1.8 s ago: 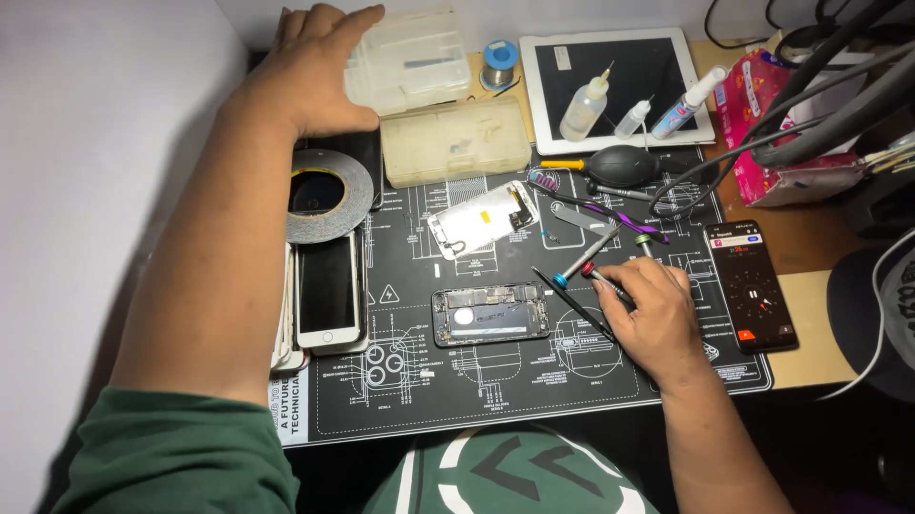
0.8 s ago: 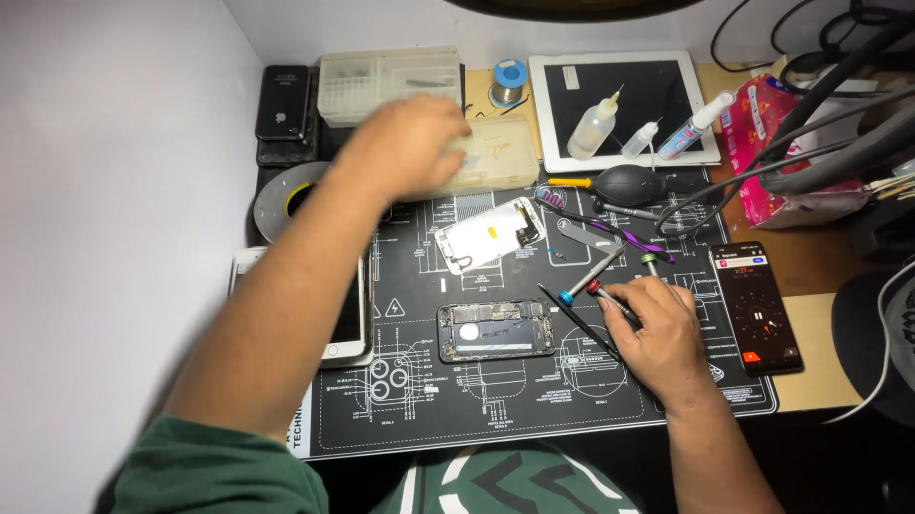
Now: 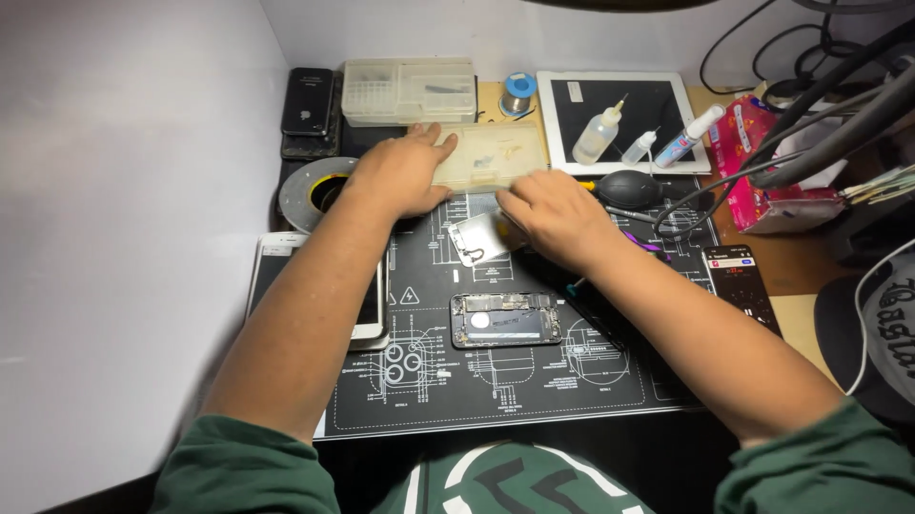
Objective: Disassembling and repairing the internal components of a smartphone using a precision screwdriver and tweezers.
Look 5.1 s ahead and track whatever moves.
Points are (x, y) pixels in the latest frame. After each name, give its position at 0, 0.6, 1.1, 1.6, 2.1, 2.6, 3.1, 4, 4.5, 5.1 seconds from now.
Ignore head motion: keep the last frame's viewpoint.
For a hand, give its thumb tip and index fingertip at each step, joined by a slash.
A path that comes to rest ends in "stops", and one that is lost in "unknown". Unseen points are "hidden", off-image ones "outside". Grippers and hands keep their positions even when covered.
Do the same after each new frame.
green-capped precision screwdriver: (655, 274) (655, 274) (655, 274) (655, 274) (655, 274) (655, 274) (655, 274) (659, 283) (681, 272) (715, 295)
left hand: (451, 192)/(456, 140) (448, 190)/(453, 139) (450, 189)/(454, 139) (447, 191)/(454, 141) (450, 154)/(449, 125) (410, 81)/(400, 70) (503, 181)/(496, 202) (490, 344)/(492, 285) (491, 343)/(498, 295) (492, 342)/(496, 300)
right hand: (505, 202)/(511, 203) (488, 188)/(492, 194) (502, 191)/(504, 179) (526, 152)/(516, 133) (556, 129)/(561, 134) (608, 279)/(612, 264) (628, 313)/(629, 304) (677, 286)/(676, 281) (679, 275)/(683, 274) (715, 294)/(705, 302)

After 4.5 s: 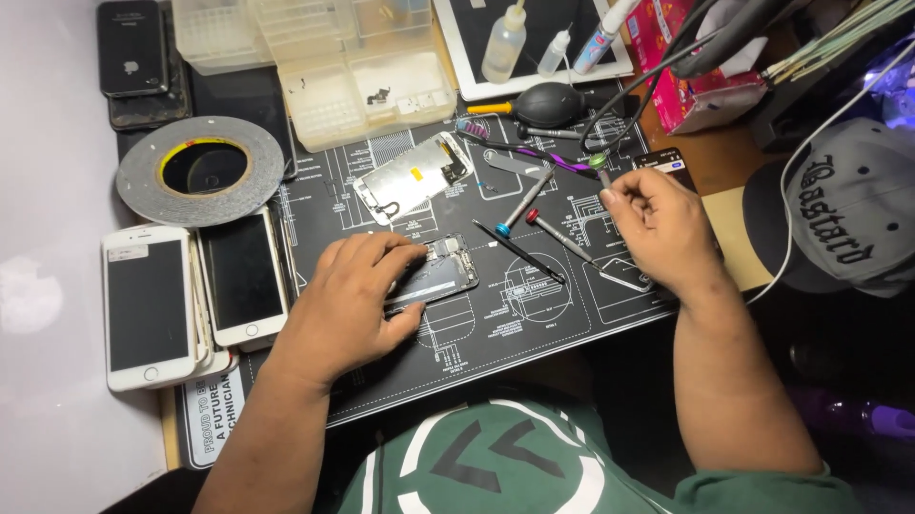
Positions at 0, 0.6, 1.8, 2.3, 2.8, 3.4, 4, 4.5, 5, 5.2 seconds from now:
green-capped precision screwdriver: (612, 191) (648, 210) (559, 267) (671, 142) (602, 123) (587, 133) (636, 195) (479, 244) (482, 268) (491, 259)
left hand: (421, 309)/(421, 254) (422, 307)/(420, 259) (416, 307)/(418, 265) (419, 303)/(419, 264) (417, 304)/(417, 265) (417, 304)/(415, 263) (420, 284)/(417, 271) (423, 271)/(437, 265) (438, 273)/(443, 283) (430, 277)/(441, 281)
right hand: (610, 195)/(614, 193) (648, 210)/(639, 219) (543, 257)/(530, 243) (661, 146)/(646, 156) (601, 136)/(597, 122) (594, 144)/(595, 146) (607, 198)/(617, 208) (444, 255)/(440, 270) (464, 268)/(426, 257) (480, 261)/(448, 262)

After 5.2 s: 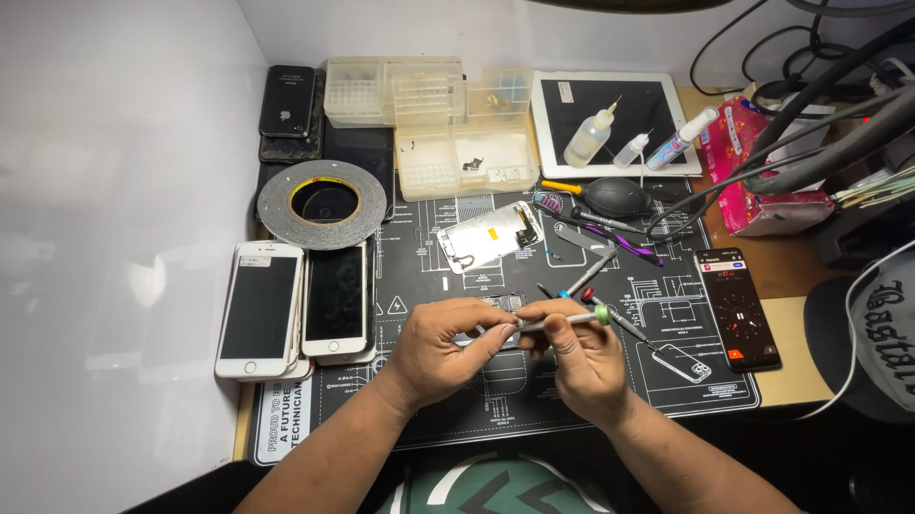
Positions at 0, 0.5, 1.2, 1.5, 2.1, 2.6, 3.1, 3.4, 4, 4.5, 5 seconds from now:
green-capped precision screwdriver: (563, 321) (590, 286) (547, 151) (543, 154) (574, 221) (565, 270) (564, 272) (568, 273) (528, 290) (512, 290) (508, 290)
left hand: (508, 328)/(517, 333) (494, 309)/(506, 297) (492, 322)/(500, 319) (497, 324)/(503, 321) (473, 289)/(476, 279) (485, 294)/(487, 283) (488, 293)/(488, 289) (486, 298)/(484, 283) (461, 316)/(455, 329) stops
right hand: (554, 321)/(521, 316) (579, 279)/(545, 284) (534, 158)/(531, 159) (529, 163)/(526, 164) (544, 228)/(536, 216) (534, 283)/(524, 271) (534, 285)/(526, 276) (538, 286)/(530, 276) (505, 299)/(499, 293) (490, 297)/(486, 289) (488, 297)/(486, 291)

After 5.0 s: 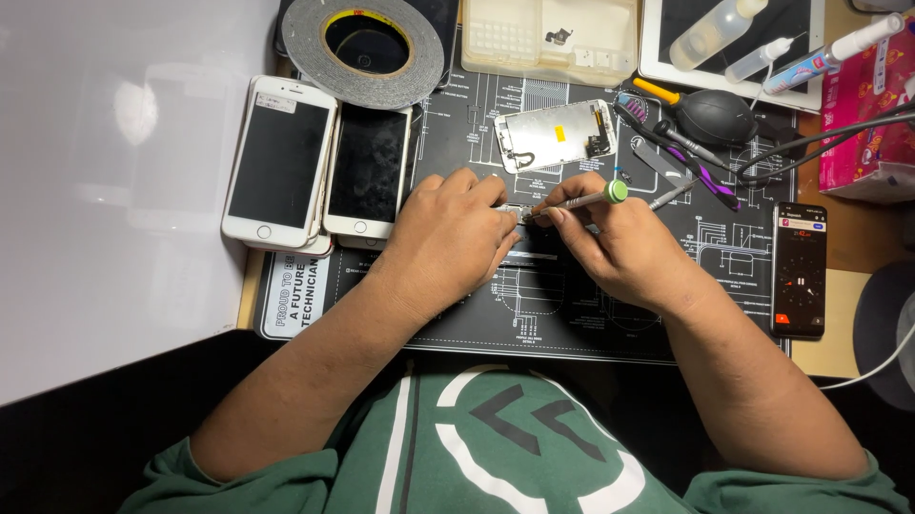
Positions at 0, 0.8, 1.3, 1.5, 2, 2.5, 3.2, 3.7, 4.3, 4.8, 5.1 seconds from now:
green-capped precision screwdriver: (576, 201) (550, 194) (561, 186) (557, 189) (559, 186) (562, 188) (559, 197) (553, 200) stops
right hand: (552, 205)/(547, 198) (539, 209)/(533, 189) (539, 210)/(586, 135) (539, 209)/(578, 139) (538, 208)/(586, 136) (543, 208)/(593, 139) (540, 207)/(585, 148) (541, 210)/(573, 160) (542, 210)/(560, 172) (559, 202)/(565, 161) (557, 200)/(562, 160)

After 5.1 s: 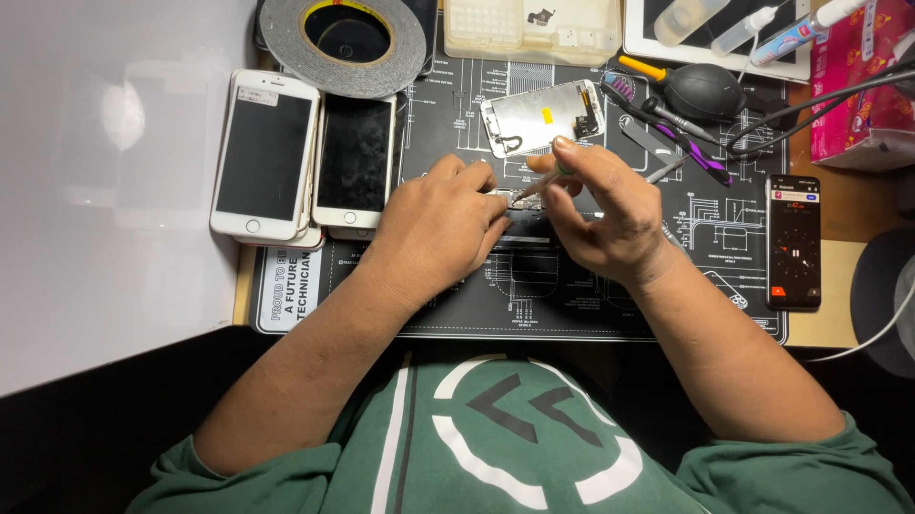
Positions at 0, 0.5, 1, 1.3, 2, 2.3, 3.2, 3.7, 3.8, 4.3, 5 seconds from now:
green-capped precision screwdriver: (540, 183) (538, 183) (540, 181) (540, 184) (708, 178) (697, 198) (705, 195) stops
black tweezers: hidden hidden hidden hidden (622, 230) (622, 230) (617, 229) (614, 230) (608, 230) (678, 237) (641, 207)
left hand: (505, 217)/(494, 219) (507, 218)/(494, 218) (506, 217)/(493, 219) (506, 217)/(493, 219) (502, 205)/(486, 202) (503, 200)/(491, 200) (514, 208)/(510, 192) (513, 207)/(510, 194) (512, 209)/(510, 194) (523, 223)/(519, 221) (520, 256)/(520, 256)
right hand: (545, 180)/(547, 138) (539, 178)/(544, 139) (533, 180)/(539, 139) (535, 181)/(537, 143) (698, 197)/(699, 182) (691, 214)/(689, 191) (622, 238)/(627, 234) (608, 234)/(619, 225) (605, 230)/(615, 230) (658, 244)/(647, 224) (599, 214)/(592, 201)

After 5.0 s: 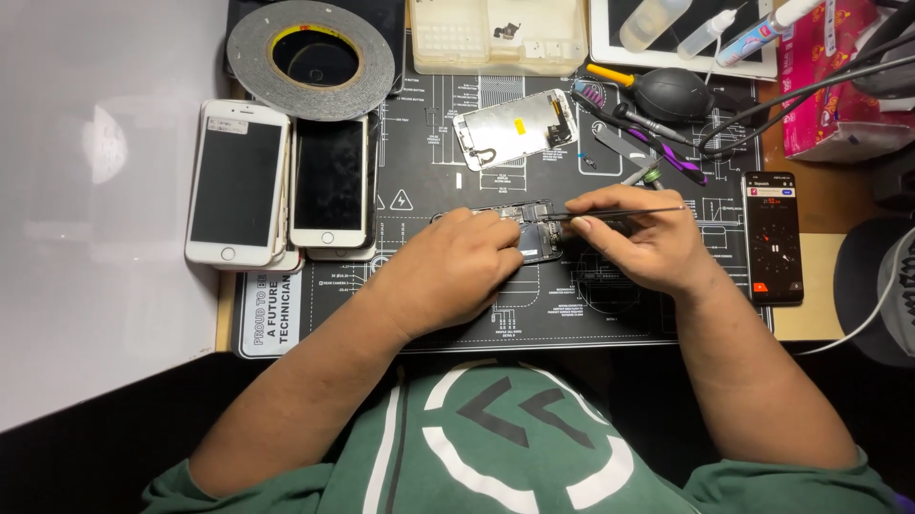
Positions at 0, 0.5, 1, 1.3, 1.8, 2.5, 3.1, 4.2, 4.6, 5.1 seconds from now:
opened smartphone chassis: (499, 236) (480, 265) stops
black tweezers: (615, 213) (595, 283) (585, 284) (585, 285) (587, 283) (583, 272) (576, 300) (589, 291) (574, 292) (579, 286)
left hand: (500, 267)/(500, 267) (473, 297)/(473, 297) (475, 319)/(486, 306) (475, 320)/(487, 305) (486, 296)/(501, 282) (493, 295)/(505, 277) (489, 286)/(490, 276) (496, 297)/(503, 289) (494, 296)/(507, 284) (494, 300)/(510, 282)
right hand: (574, 222)/(567, 209) (557, 283)/(553, 270) (549, 283)/(547, 277) (546, 281)/(544, 279) (549, 279)/(549, 281) (542, 265)/(541, 268) (534, 294)/(536, 292) (547, 282)/(551, 283) (535, 284)/(541, 285) (539, 278)/(541, 278)

